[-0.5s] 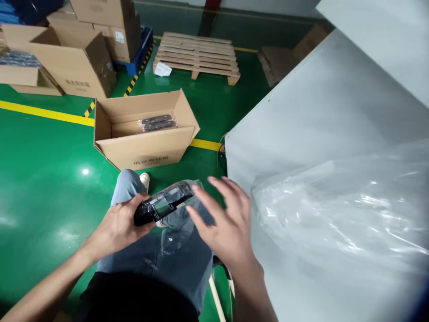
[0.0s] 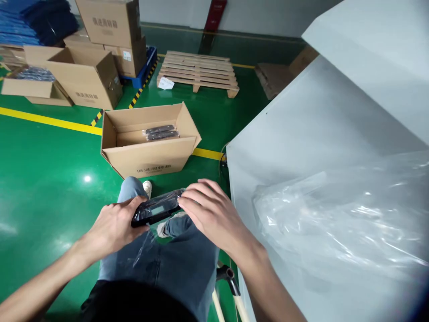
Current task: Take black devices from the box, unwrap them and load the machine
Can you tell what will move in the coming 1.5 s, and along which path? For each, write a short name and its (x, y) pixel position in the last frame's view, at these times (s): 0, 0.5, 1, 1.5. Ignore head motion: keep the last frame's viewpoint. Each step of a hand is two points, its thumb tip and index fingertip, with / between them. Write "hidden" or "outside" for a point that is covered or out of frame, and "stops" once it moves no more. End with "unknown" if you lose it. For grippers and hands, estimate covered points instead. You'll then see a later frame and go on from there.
black plastic device: (160, 208) (166, 212) (136, 182) (145, 171)
clear plastic wrap: (166, 200) (168, 194) (135, 195) (137, 195)
left hand: (143, 220)/(146, 202) (147, 231)/(151, 208) (138, 178)/(132, 181) (145, 165)/(140, 169)
right hand: (185, 200)/(177, 200) (180, 179)/(177, 184) (136, 210)/(141, 197) (133, 214)/(131, 220)

